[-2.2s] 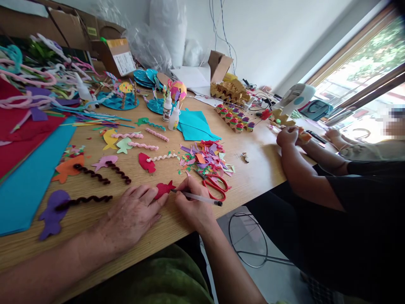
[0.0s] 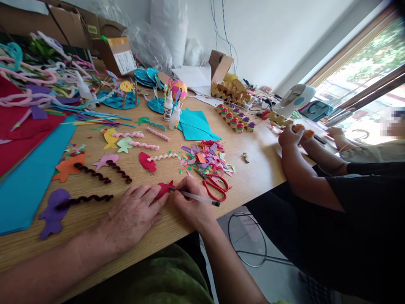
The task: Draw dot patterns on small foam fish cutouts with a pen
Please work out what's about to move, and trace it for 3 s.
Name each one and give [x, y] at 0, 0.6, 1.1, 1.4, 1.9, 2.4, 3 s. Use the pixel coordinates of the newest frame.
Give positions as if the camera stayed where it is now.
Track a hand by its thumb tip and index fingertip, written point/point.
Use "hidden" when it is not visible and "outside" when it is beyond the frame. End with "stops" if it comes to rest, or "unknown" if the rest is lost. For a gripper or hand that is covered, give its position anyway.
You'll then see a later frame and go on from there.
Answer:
clear pen with black ends: [195, 197] [196, 196] [194, 196] [194, 197] [199, 197] [199, 198] [182, 181]
left hand: [154, 205]/[167, 194] [156, 206]/[168, 195] [156, 205]/[168, 194] [157, 206]/[167, 195] [157, 205]/[167, 195] [150, 197]/[160, 185] [144, 186]/[154, 181]
right hand: [177, 192]/[178, 195] [179, 191]/[179, 193] [177, 191]/[176, 192] [178, 191]/[176, 192] [181, 188]/[180, 191] [182, 180]/[177, 178] [173, 181]/[168, 175]

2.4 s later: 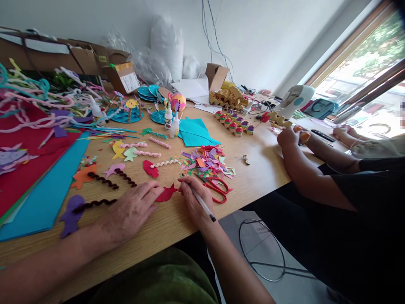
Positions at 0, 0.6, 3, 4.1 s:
clear pen with black ends: [199, 200] [183, 185] [199, 211] [197, 209]
red foam fish cutout: [166, 194] [164, 195] [45, 146] [48, 145]
left hand: [153, 201]/[163, 190] [148, 190]/[158, 186] [43, 140]/[39, 135] unknown
right hand: [183, 184]/[178, 182] [175, 185]/[170, 180] [180, 197]/[177, 194] [178, 199]/[177, 198]

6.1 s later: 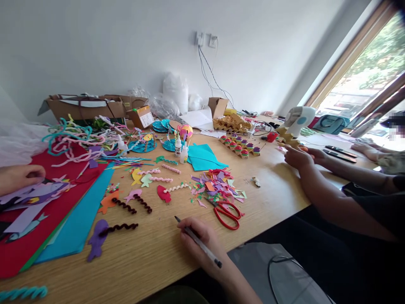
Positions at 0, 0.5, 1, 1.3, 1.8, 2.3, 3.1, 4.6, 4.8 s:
clear pen with black ends: [197, 241] [195, 244] [198, 242] [201, 236] [184, 223] [193, 216] [189, 214] [191, 222] [190, 221]
lavender foam fish cutout: hidden hidden [90, 182] [122, 197] [151, 207] [164, 217] [173, 222] [175, 218] [174, 219]
right hand: [184, 235]/[179, 233] [182, 237]/[175, 235] [182, 233]/[175, 232] [182, 225]/[176, 226] [162, 217]/[165, 205] [177, 211]/[178, 203] [184, 212]/[179, 205] [183, 216]/[176, 216] [181, 215]/[175, 214]

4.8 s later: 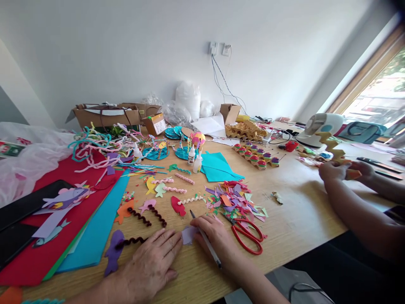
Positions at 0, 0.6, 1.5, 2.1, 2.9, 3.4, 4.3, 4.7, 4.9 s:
clear pen with black ends: [206, 239] [214, 243] [214, 245] [208, 240] [214, 246] [213, 251] [210, 252] [211, 249] [212, 249]
left hand: [169, 268]/[184, 241] [173, 258]/[183, 240] [174, 257]/[185, 242] [179, 263]/[185, 244] [173, 263]/[186, 244] [173, 261]/[185, 243] stops
right hand: [196, 231]/[190, 230] [199, 238]/[195, 236] [197, 234]/[192, 238] [195, 233]/[187, 229] [199, 239]/[193, 237] [196, 239]/[193, 239] [191, 241]/[190, 243] [194, 241]/[192, 242] [196, 241]/[192, 241]

